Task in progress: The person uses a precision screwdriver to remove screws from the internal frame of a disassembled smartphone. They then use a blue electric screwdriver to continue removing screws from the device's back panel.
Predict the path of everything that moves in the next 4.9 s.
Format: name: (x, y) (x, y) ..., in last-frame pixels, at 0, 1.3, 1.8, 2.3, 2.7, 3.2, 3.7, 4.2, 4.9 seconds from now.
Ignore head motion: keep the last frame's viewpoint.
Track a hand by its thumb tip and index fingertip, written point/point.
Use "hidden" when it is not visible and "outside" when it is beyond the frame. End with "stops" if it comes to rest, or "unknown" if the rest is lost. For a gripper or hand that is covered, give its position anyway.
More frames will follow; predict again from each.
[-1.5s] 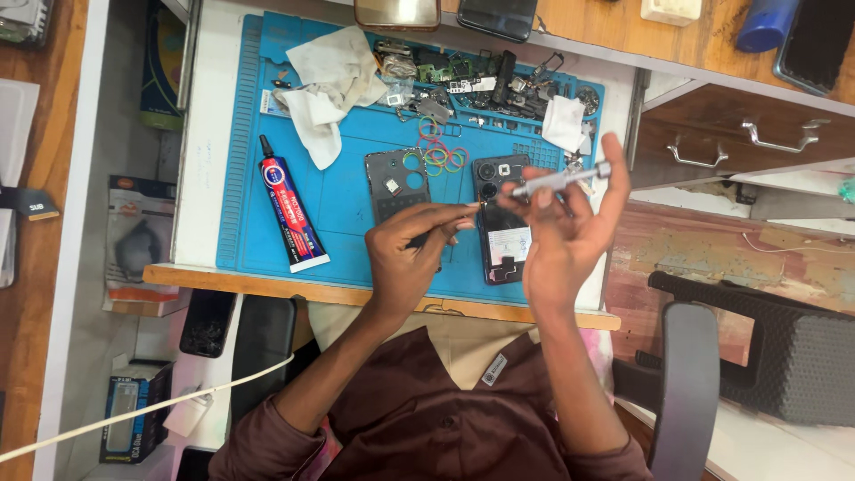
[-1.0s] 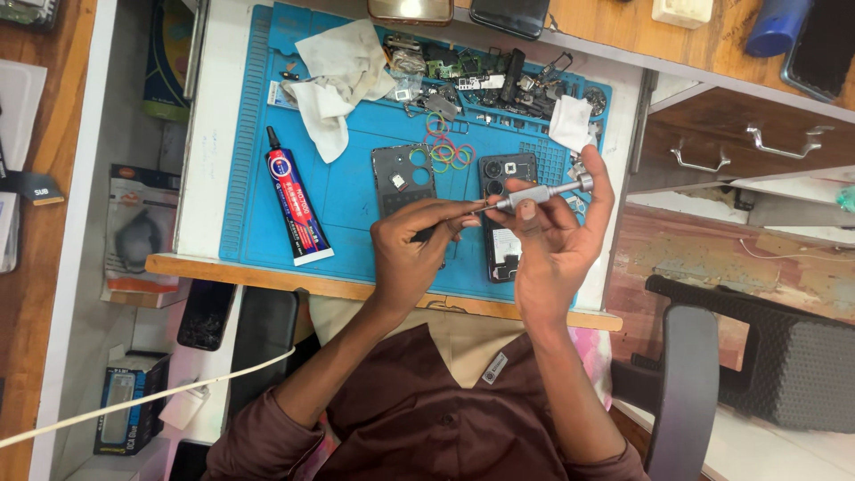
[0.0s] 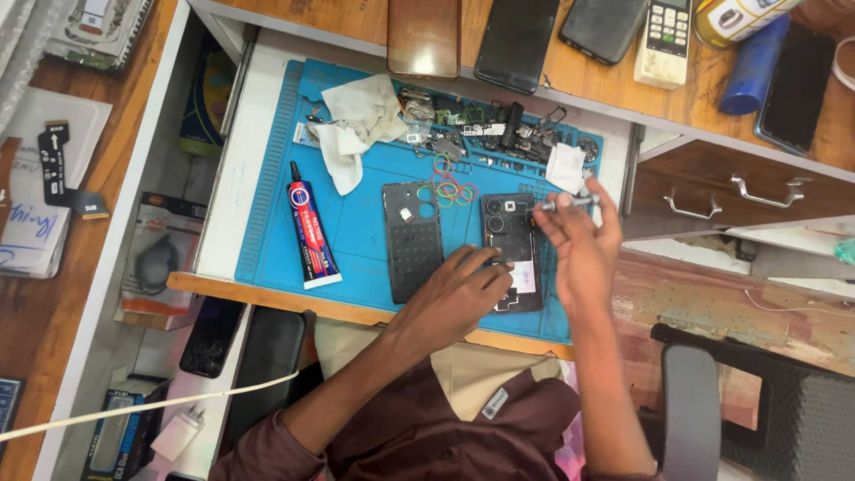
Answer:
silver precision screwdriver: (566, 203) (562, 194) (537, 186) (535, 190) (533, 191) (533, 190) (514, 191) (499, 192) (499, 191)
left hand: (483, 294)/(501, 281) (484, 269)/(483, 260) (467, 271)/(482, 258) (475, 267)/(480, 255) (476, 268)/(480, 258) (477, 270)/(480, 258) (475, 269)/(477, 264) (477, 266)/(479, 256) (476, 262)/(478, 250)
right hand: (564, 200)/(588, 178) (553, 193)/(585, 165) (516, 193)/(562, 156) (511, 198)/(556, 163) (511, 199)/(554, 164) (509, 200)/(563, 155) (495, 206)/(540, 152) (500, 207)/(499, 167) (507, 206)/(497, 165)

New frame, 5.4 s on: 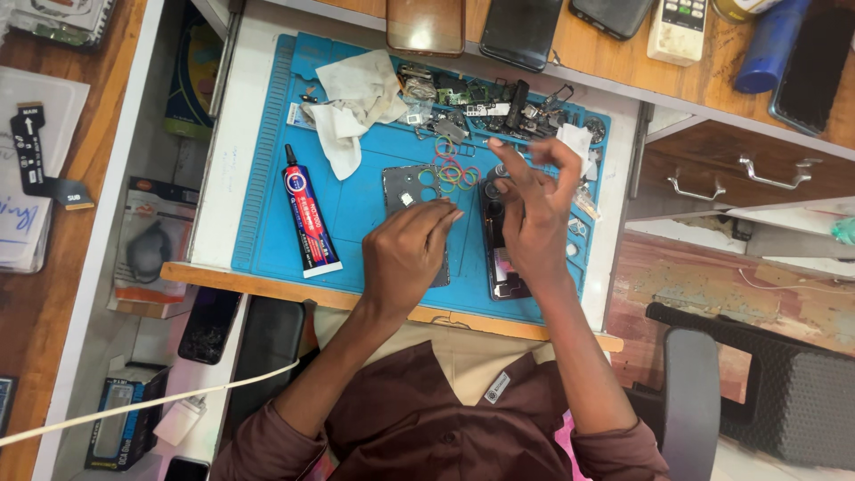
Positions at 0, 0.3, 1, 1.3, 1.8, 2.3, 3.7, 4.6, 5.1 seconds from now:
silver precision screwdriver: (500, 174) (502, 169) (509, 197) (506, 198) (584, 172) (592, 168) (579, 170) (560, 167) (549, 166)
left hand: (455, 214)/(450, 207) (453, 213)/(448, 204) (450, 216)/(449, 206) (453, 217)/(449, 208) (461, 226)/(455, 218) (479, 244)/(475, 238) (476, 259)/(477, 246) (469, 257)/(478, 241) (476, 258)/(479, 241)
right hand: (520, 186)/(497, 148) (505, 181)/(512, 134) (494, 208)/(552, 160) (490, 209)/(547, 160) (564, 181)/(634, 143) (569, 172)/(643, 138) (557, 175)/(627, 135) (564, 175)/(578, 132) (547, 175)/(560, 131)

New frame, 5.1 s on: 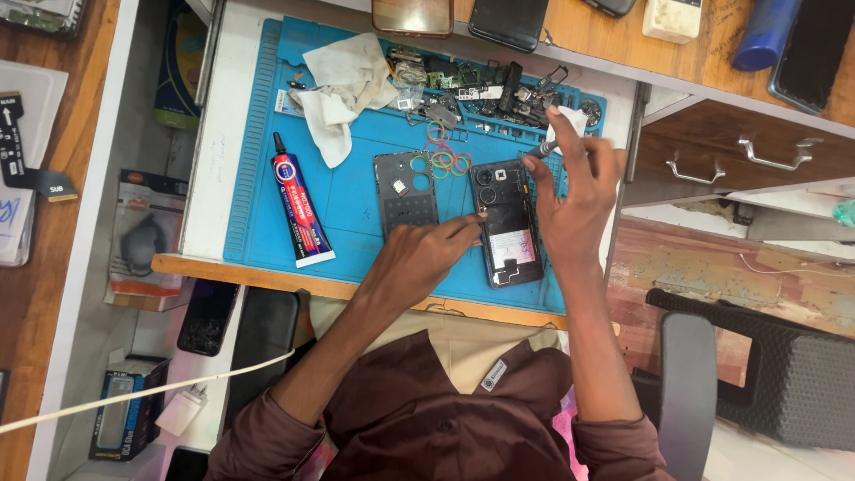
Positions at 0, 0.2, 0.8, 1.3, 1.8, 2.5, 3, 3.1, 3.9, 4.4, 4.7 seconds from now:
silver precision screwdriver: (542, 150) (541, 149) (557, 159) (524, 199) (522, 200) (523, 201) (538, 181) (542, 172) (528, 165) stops
left hand: (470, 246)/(473, 229) (466, 242)/(470, 227) (470, 227)/(465, 215) (465, 224)/(462, 211) (461, 221)/(463, 210) (465, 222)/(464, 212) (469, 227)/(463, 218) (471, 232)/(465, 223) (465, 229)/(462, 213) stops
right hand: (541, 160)/(553, 113) (550, 165)/(546, 108) (538, 168)/(602, 121) (505, 210)/(566, 158) (501, 210)/(561, 159) (502, 212)/(562, 160) (531, 190)/(578, 145) (529, 181)/(575, 135) (511, 168)/(553, 130) stops

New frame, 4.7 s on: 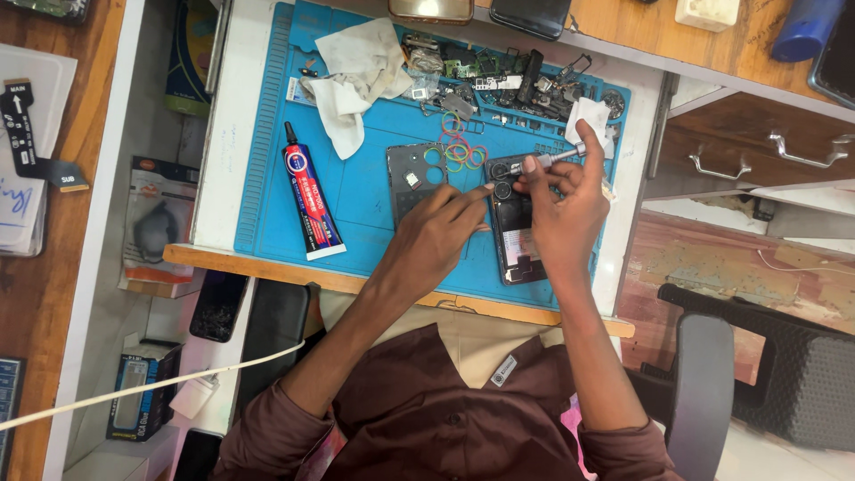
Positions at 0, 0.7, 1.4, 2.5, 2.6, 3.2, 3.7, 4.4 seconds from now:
silver precision screwdriver: (548, 159) (518, 171) (529, 170) (536, 194) (536, 194) (543, 188) (538, 164) (518, 168)
left hand: (483, 229)/(480, 210) (470, 204)/(463, 194) (457, 200)/(462, 191) (453, 204)/(463, 195) (454, 202)/(463, 196) (439, 189)/(450, 176) (467, 197)/(458, 189) (478, 207)/(467, 200)
right hand: (529, 162)/(578, 123) (510, 170)/(543, 128) (519, 176)/(563, 122) (524, 206)/(595, 154) (525, 207)/(595, 154) (531, 201)/(601, 151) (531, 166)/(576, 116) (513, 176)/(522, 134)

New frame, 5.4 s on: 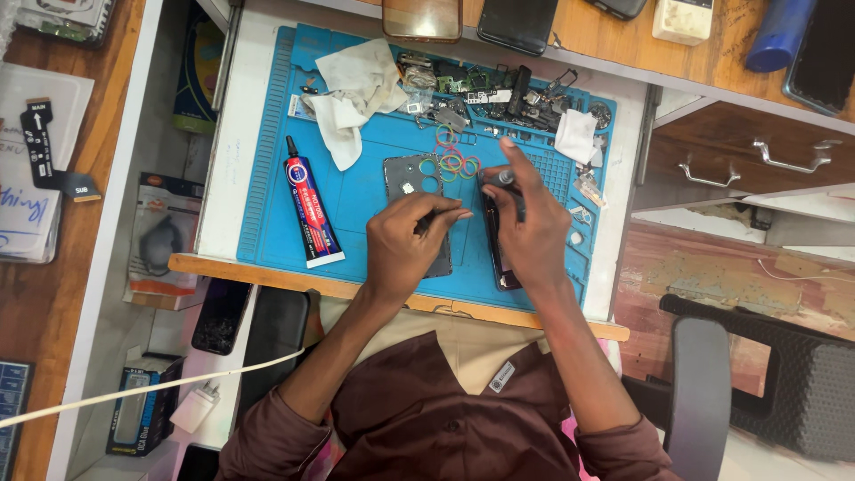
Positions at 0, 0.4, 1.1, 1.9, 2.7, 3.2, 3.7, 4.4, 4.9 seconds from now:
silver precision screwdriver: (504, 178) (524, 195) (527, 235) (558, 159) (548, 154) (527, 159) (512, 161) (476, 217) (467, 223)
left hand: (464, 212)/(454, 204) (466, 213)/(458, 204) (480, 240)/(478, 228) (485, 236)/(486, 225) (490, 241)/(487, 227) (487, 238)/(485, 226) (354, 171)/(343, 150) (354, 170)/(356, 160) (368, 170)/(370, 166)
right hand: (495, 187)/(509, 142) (507, 205)/(567, 153) (511, 242)/(562, 206) (542, 165)/(599, 115) (535, 160)/(581, 110) (534, 170)/(534, 119) (514, 167)/(511, 126) (463, 230)/(493, 173) (456, 236)/(486, 179)

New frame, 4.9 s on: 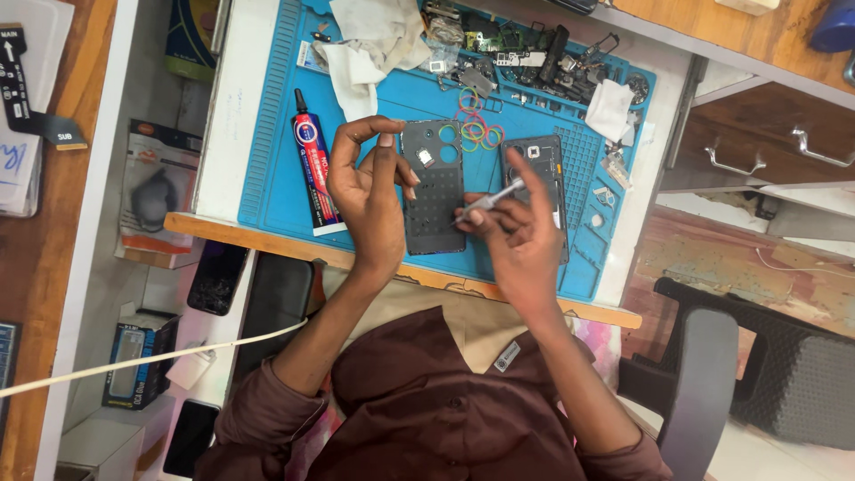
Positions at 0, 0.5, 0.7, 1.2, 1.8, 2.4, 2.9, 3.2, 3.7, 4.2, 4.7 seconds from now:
silver precision screwdriver: (489, 200) (475, 192) (461, 205) (469, 160) (464, 198) (641, 225) (605, 207) (588, 214) (581, 219) (593, 222) (593, 222)
black smartphone with exposed internals: (537, 199) (537, 199) (537, 199) (537, 199) (537, 199) (541, 205) (546, 188) stops
left hand: (389, 136)/(391, 131) (388, 134)/(390, 129) (387, 133)/(389, 128) (377, 129)/(381, 125) (395, 136)/(398, 129) (514, 290)/(543, 222) (520, 258)/(535, 201) (533, 248)/(531, 205) (523, 238)/(523, 227) (527, 230)/(526, 218) (527, 234)/(528, 220)
right hand: (476, 214)/(513, 154) (459, 207)/(495, 147) (446, 219)/(476, 155) (456, 171)/(503, 111) (452, 215)/(486, 152) (636, 228)/(676, 197) (601, 211)/(638, 180) (583, 218)/(628, 182) (573, 222)/(621, 186) (583, 225)/(640, 188) (581, 224)/(643, 190)

